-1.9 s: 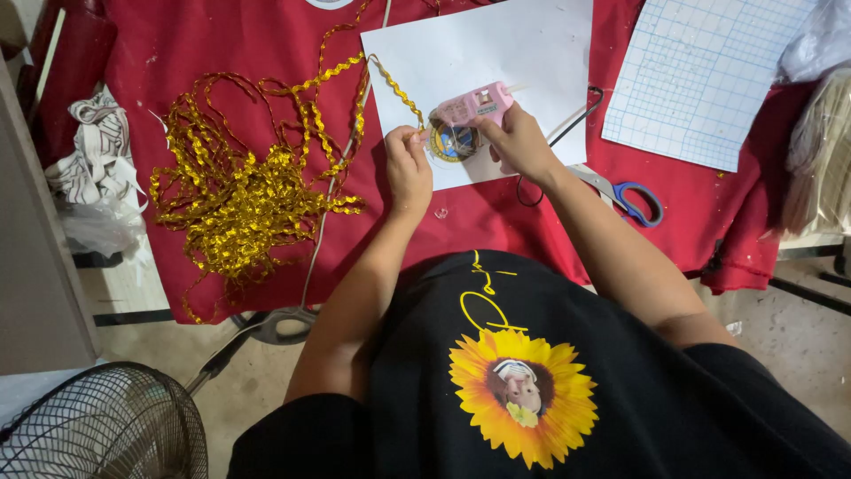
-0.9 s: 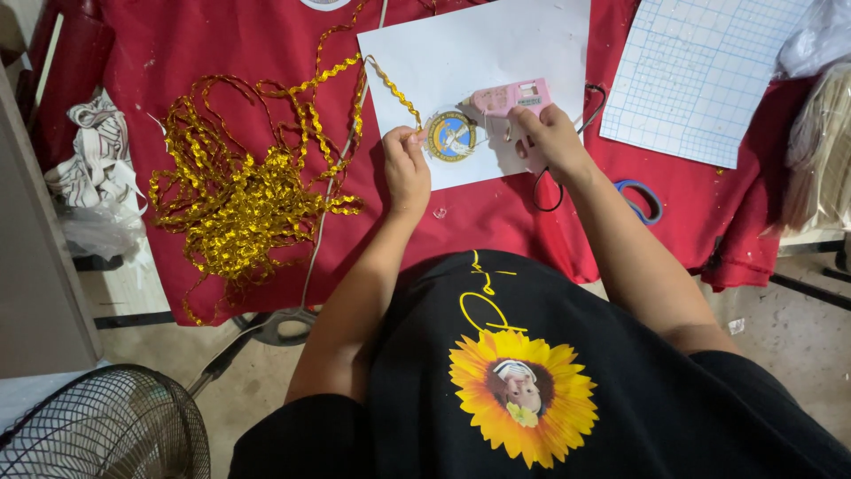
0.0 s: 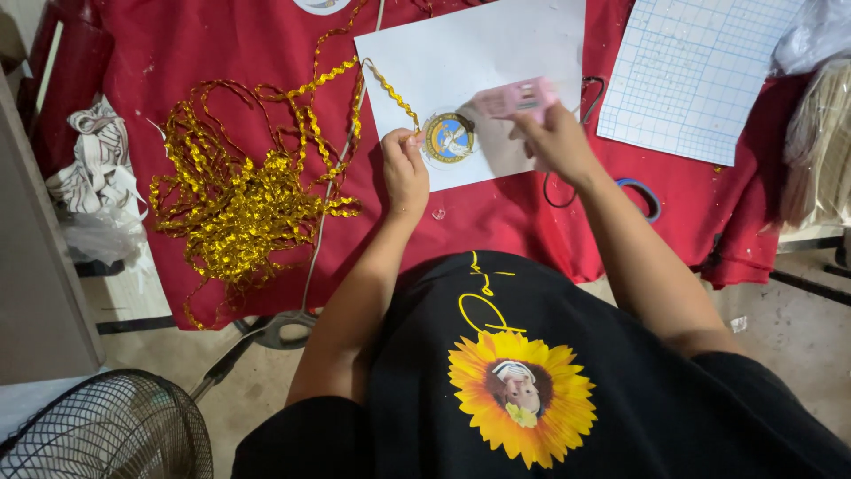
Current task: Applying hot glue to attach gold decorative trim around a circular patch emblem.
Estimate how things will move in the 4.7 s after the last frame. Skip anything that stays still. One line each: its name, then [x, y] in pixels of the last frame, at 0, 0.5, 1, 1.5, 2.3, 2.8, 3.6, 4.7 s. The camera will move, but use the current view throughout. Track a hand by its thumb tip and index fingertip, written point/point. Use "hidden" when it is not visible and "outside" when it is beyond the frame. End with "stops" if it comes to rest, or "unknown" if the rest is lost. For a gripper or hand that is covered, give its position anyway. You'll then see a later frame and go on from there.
pink hot glue gun: [521, 101] [700, 112] stops
left hand: [411, 139]/[409, 133] [411, 138]/[409, 131] [421, 140]/[416, 133] [418, 145]/[415, 136] [448, 97]/[442, 91] [439, 79]/[444, 51] [437, 95]/[433, 93] [437, 92]/[435, 90]
right hand: [517, 117]/[519, 120] [708, 124]/[699, 127] [535, 107]/[511, 89] [488, 113]/[461, 101] [467, 72]/[468, 80] [476, 81]/[467, 78] [468, 98]/[472, 99] [472, 105]/[471, 99]

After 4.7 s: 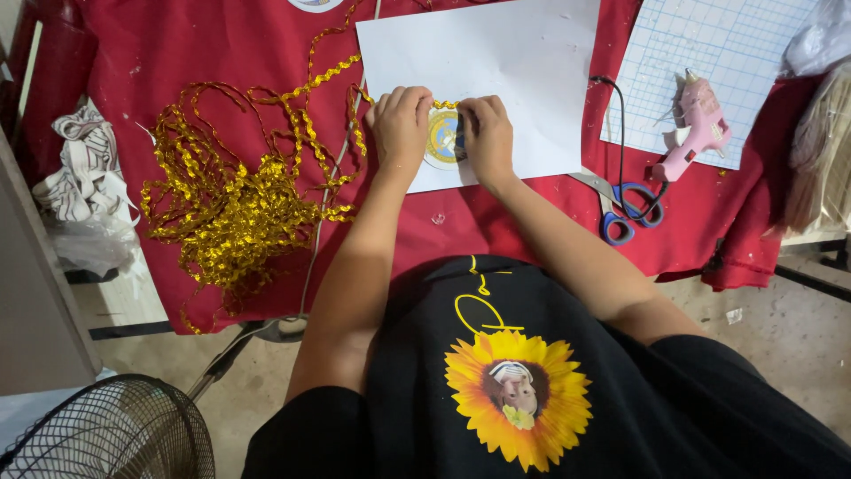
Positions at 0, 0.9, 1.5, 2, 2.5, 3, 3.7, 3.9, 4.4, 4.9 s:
round bird emblem patch: [445, 137] [445, 137] [445, 137] [445, 137] [445, 137] [445, 137] [445, 137] [445, 137] [445, 137] [470, 137]
left hand: [429, 99]/[427, 96] [427, 99]/[425, 97] [427, 102]/[423, 102] [426, 111]/[422, 109] [426, 115]/[421, 113] [429, 117]/[426, 112] [428, 123]/[433, 105] [436, 126]/[440, 106] [436, 123]/[438, 96] [458, 153]/[458, 127]
right hand: [465, 112]/[463, 105] [462, 132]/[450, 108] [459, 132]/[443, 104] [457, 133]/[442, 104] [454, 134]/[437, 106] [463, 133]/[448, 101] [477, 115]/[477, 114] [466, 130]/[464, 125] [506, 94]/[498, 90] [485, 74]/[485, 72]

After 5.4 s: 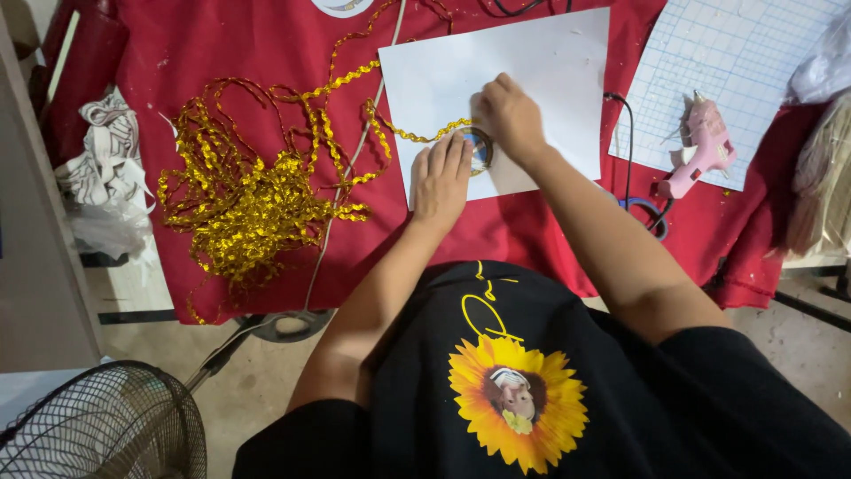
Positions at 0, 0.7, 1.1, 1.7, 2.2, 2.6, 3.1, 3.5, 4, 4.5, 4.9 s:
round bird emblem patch: [477, 149] [476, 149] [465, 153] [467, 152] [468, 154] [468, 154] [477, 156] [480, 162] [473, 144] [479, 66] [588, 32]
left hand: [464, 168]/[465, 140] [463, 171]/[469, 149] [460, 166]/[465, 146] [455, 167]/[463, 146] [451, 146]/[456, 129] [455, 130]/[454, 121] [472, 128]/[478, 113] [471, 131]/[476, 115] [466, 113]/[472, 104] [449, 91]/[445, 87] [532, 75]/[534, 65]
right hand: [482, 101]/[488, 100] [497, 107]/[500, 113] [474, 155]/[475, 148] [485, 155]/[482, 143] [508, 119]/[496, 124] [532, 121]/[522, 128] [494, 133]/[490, 134] [524, 115]/[514, 116] [560, 101]/[548, 102] [561, 65]/[548, 102] [422, 202]/[408, 184]

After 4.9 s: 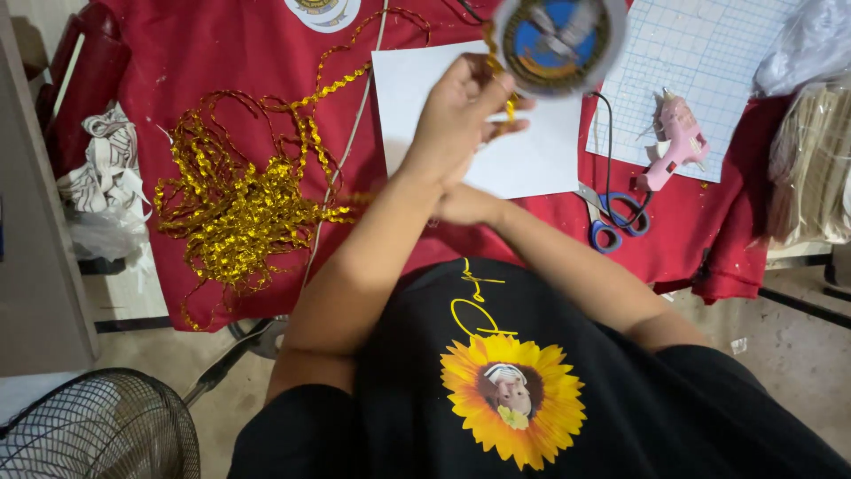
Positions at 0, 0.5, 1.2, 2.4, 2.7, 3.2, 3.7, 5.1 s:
pink hot glue gun: [681, 136] [681, 136] [681, 136] [681, 136] [681, 136] [681, 136] [691, 127] [501, 132]
round bird emblem patch: [556, 37] [416, 102] [429, 108] [438, 124] [452, 117] stops
gold wavy decorative trim: [249, 210] [255, 208] [253, 202] [256, 201] [261, 209] [267, 201] [273, 196] [265, 193]
left hand: [506, 79]/[509, 71] [402, 131]/[399, 132] [421, 144]/[403, 144] [425, 163]/[421, 151] [426, 166]/[425, 153] [429, 159]/[427, 149] [428, 162]/[426, 151] [428, 146]/[428, 137]
right hand: [415, 208]/[401, 192] [453, 224]/[447, 232] [450, 213]/[447, 206] [463, 169]/[452, 147] [580, 173]/[603, 138] [732, 192]/[735, 187] [655, 152]/[659, 158] [490, 159]/[492, 157]

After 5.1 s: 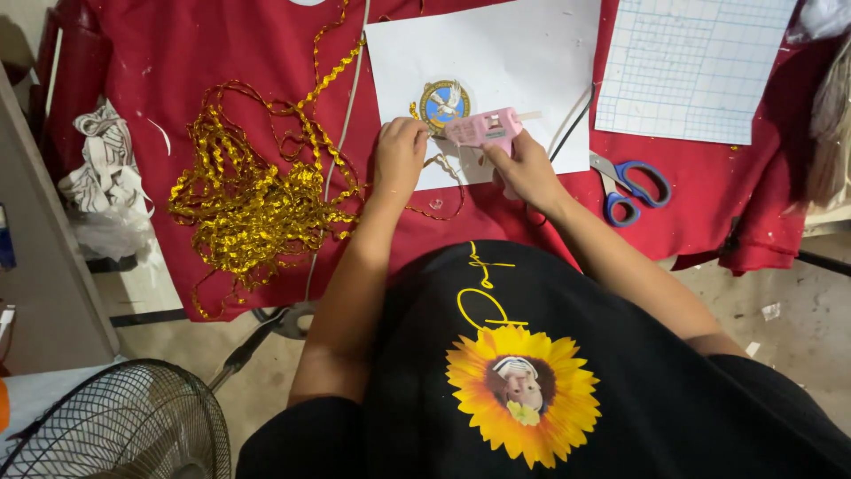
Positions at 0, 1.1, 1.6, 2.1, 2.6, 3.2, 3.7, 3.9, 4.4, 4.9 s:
pink hot glue gun: [489, 130] [481, 132] [485, 134] [490, 135] [495, 137] [502, 135] [510, 134] [514, 132] [519, 131] [523, 129]
right hand: [488, 148]/[491, 144] [482, 146]/[486, 146] [487, 148]/[492, 150] [490, 150]/[495, 151] [496, 150]/[500, 151] [503, 149]/[507, 152] [510, 146]/[511, 152] [514, 145]/[514, 152] [517, 144]/[516, 149] [521, 139]/[520, 141]

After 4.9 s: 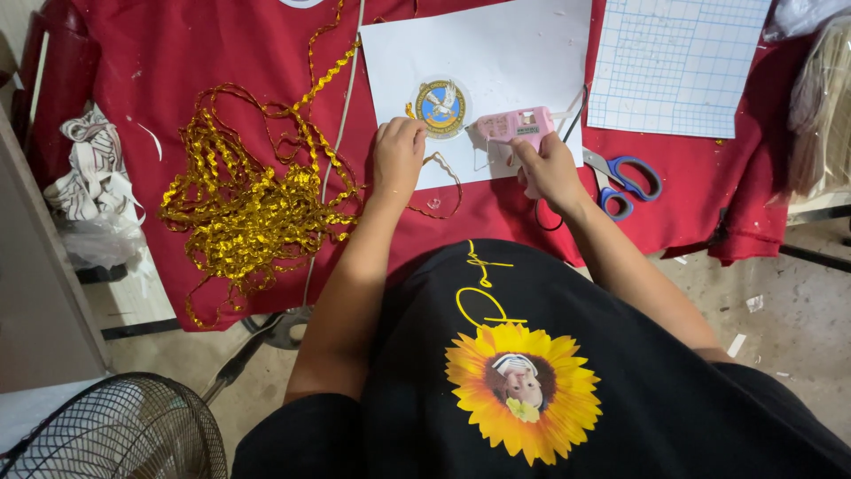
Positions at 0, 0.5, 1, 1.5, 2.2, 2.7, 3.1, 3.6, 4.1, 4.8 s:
pink hot glue gun: [520, 129] [516, 128] [684, 106] stops
left hand: [422, 134]/[421, 125] [424, 134]/[422, 125] [419, 138]/[418, 129] [422, 143]/[411, 136] [422, 145]/[413, 138] [423, 147]/[422, 140] [413, 153]/[423, 134] [419, 154]/[426, 134] stops
right hand: [517, 140]/[515, 142] [511, 149]/[530, 138] [695, 110]/[675, 116] [653, 113]/[646, 120] [842, 159]/[818, 143] [459, 154]/[451, 165] [429, 147]/[442, 155] [448, 146]/[451, 149] [452, 137]/[461, 138] [451, 131]/[462, 138]

